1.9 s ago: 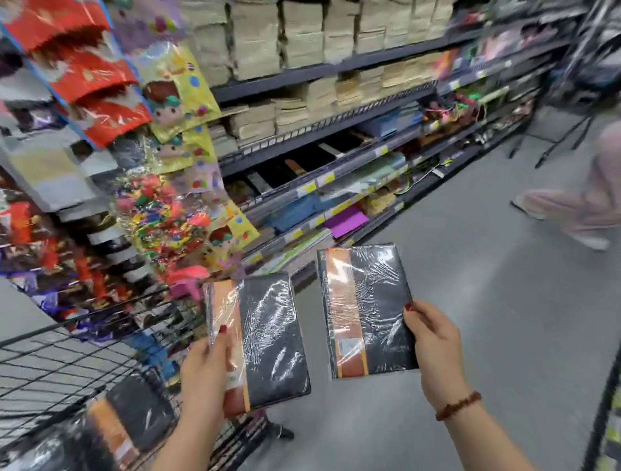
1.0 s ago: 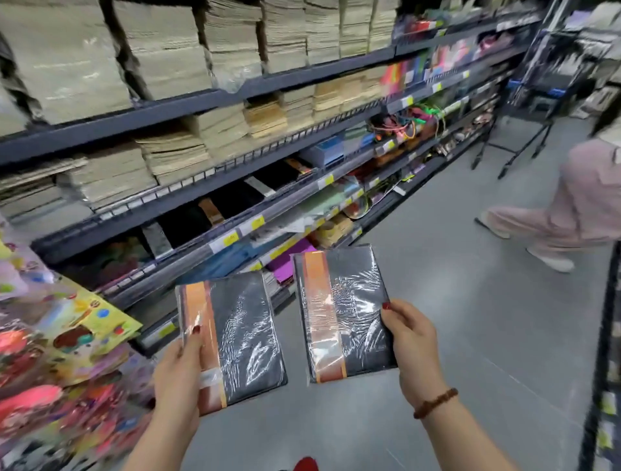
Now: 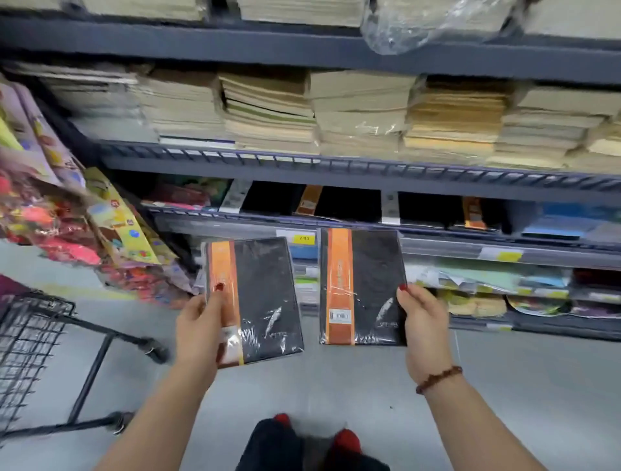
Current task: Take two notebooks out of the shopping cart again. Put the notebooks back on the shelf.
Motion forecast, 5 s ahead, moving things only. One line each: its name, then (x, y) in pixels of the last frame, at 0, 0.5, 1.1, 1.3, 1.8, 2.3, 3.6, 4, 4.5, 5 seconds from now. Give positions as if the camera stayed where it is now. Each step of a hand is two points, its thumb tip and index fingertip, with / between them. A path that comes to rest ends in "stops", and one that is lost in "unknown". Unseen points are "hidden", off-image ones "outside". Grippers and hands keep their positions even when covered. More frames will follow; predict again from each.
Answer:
black notebook with orange band: (363, 286) (330, 233) (323, 212) (325, 204) (327, 199) (324, 204) hidden hidden hidden hidden
black notebook with orange band: (253, 301) (259, 275) (260, 272) (259, 271) (259, 269) (288, 240) (329, 196) stops
left hand: (222, 287)/(225, 302) (232, 265)/(234, 282) (235, 261)/(241, 270) (234, 260)/(237, 270) (234, 258)/(237, 272) (266, 228)/(266, 240) (306, 216)/(297, 196) (304, 223)/(297, 197) (221, 291)/(213, 245) outside
right hand: (397, 291)/(394, 285) (355, 233)/(353, 232) (324, 243)/(336, 218) (325, 228)/(335, 208) (320, 219)/(329, 203) (310, 252)/(316, 223) (332, 220)/(343, 201) (333, 231)/(342, 202) (301, 279)/(290, 223) outside

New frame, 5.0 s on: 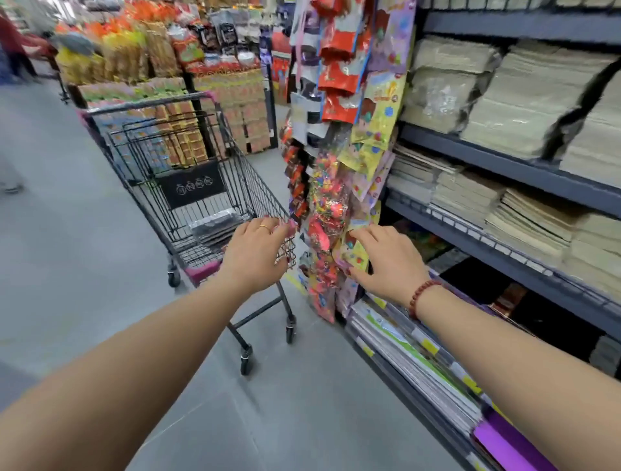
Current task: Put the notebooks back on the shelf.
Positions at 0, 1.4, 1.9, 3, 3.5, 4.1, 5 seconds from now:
black notebook with orange band: hidden (247, 248) (247, 248) (247, 248) (250, 247) (251, 247) (238, 224)
left hand: (288, 254)/(290, 221) (144, 170)/(147, 153) (159, 162)/(168, 152) (227, 205)/(237, 203) (227, 231)/(237, 226) (230, 227)/(237, 231) (232, 211)/(229, 214)
right hand: (348, 266)/(350, 233) (180, 185)/(189, 172) (188, 177)/(199, 169) (242, 224)/(255, 226) (240, 242)/(253, 253) (245, 246)/(252, 251) (252, 247)/(257, 249)

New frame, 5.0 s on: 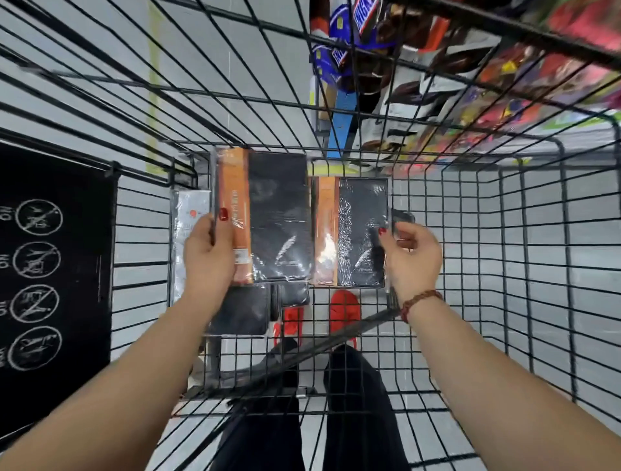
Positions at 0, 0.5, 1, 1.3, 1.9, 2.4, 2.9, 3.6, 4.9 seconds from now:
black notebook with orange band: (264, 217) (249, 223) (251, 229) (254, 238) (252, 240) (247, 245) (242, 258) outside outside
black notebook with orange band: (351, 231) (350, 230) (357, 231) (356, 232) (356, 234) (367, 236) (404, 266) hidden hidden
left hand: (226, 213)/(237, 227) (209, 220)/(219, 238) (208, 229)/(219, 243) (209, 235)/(220, 250) (206, 234)/(217, 251) (202, 235)/(212, 249) (183, 248)/(192, 273) unknown
right hand: (382, 229)/(393, 223) (346, 238)/(395, 232) (398, 250)/(395, 249) (352, 249)/(387, 256) (366, 254)/(393, 254) (367, 255)/(390, 264) (435, 288)/(433, 272) unknown

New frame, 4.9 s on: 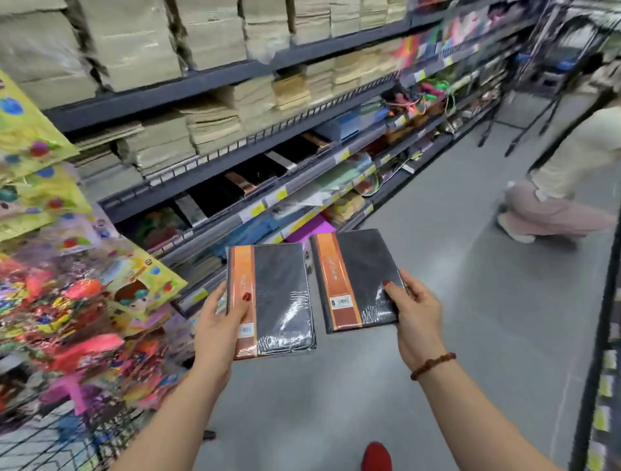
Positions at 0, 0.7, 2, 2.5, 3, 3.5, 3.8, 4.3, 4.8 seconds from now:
black notebook with orange band: (272, 300) (304, 191) (268, 190) (267, 187) (269, 174) (278, 150) (278, 146) (272, 153) (278, 145)
black notebook with orange band: (357, 280) (338, 194) (270, 175) (255, 173) (263, 166) hidden hidden hidden hidden
left hand: (247, 302)/(231, 281) (273, 228)/(257, 224) (250, 230)/(233, 233) (247, 227)/(232, 227) (247, 214)/(233, 211) (276, 194)/(247, 187) (276, 194)/(246, 185) (255, 191)/(233, 185) (258, 191)/(240, 185)
right hand: (384, 285)/(390, 269) (350, 197)/(350, 186) (281, 195)/(277, 177) (259, 183)/(256, 171) (276, 184)/(269, 178) (279, 182)/(273, 169) (282, 179)/(276, 167) (273, 179)/(269, 168) (279, 181)/(270, 167)

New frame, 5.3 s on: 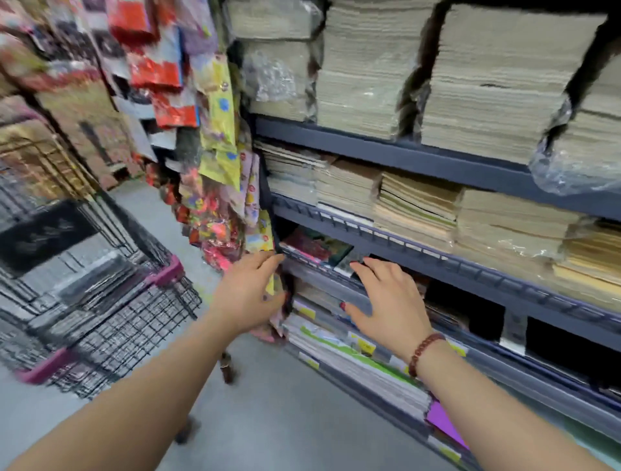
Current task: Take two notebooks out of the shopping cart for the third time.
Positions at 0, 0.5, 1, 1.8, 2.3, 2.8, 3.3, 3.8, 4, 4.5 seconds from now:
black notebook with silver band: (89, 277) (89, 277) (89, 277) (89, 277) (89, 277) (89, 277) (93, 270) (105, 286) (96, 283) (67, 283)
black notebook with silver band: hidden hidden hidden hidden hidden hidden hidden (94, 259) (94, 259) (116, 269)
left hand: (285, 291)/(280, 261) outside/(2, 274) outside outside outside/(3, 227) (41, 253)/(56, 240) (67, 271)/(82, 260) (76, 274)/(86, 268) (80, 271)/(88, 271) (70, 265)/(67, 274)
right hand: (343, 300)/(351, 259) (64, 317)/(84, 269) outside (1, 265)/(18, 247) (22, 256)/(42, 244) (65, 260)/(85, 253) (81, 271)/(101, 279) (97, 286)/(107, 287) (89, 281)/(109, 285) (113, 273)/(110, 276)

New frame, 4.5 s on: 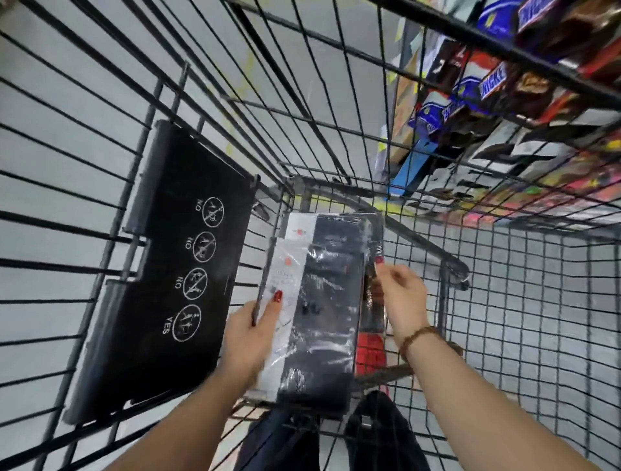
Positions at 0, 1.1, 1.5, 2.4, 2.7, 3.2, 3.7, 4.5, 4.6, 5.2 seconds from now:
black notebook with silver band: (309, 325) (311, 355) (333, 342) outside outside outside outside outside outside outside
black notebook with silver band: (344, 248) (392, 273) (579, 351) hidden hidden hidden outside outside outside outside
left hand: (279, 292)/(283, 310) (282, 319)/(277, 349) (299, 300)/(296, 325) unknown
right hand: (377, 262)/(373, 271) (419, 261)/(423, 255) outside unknown

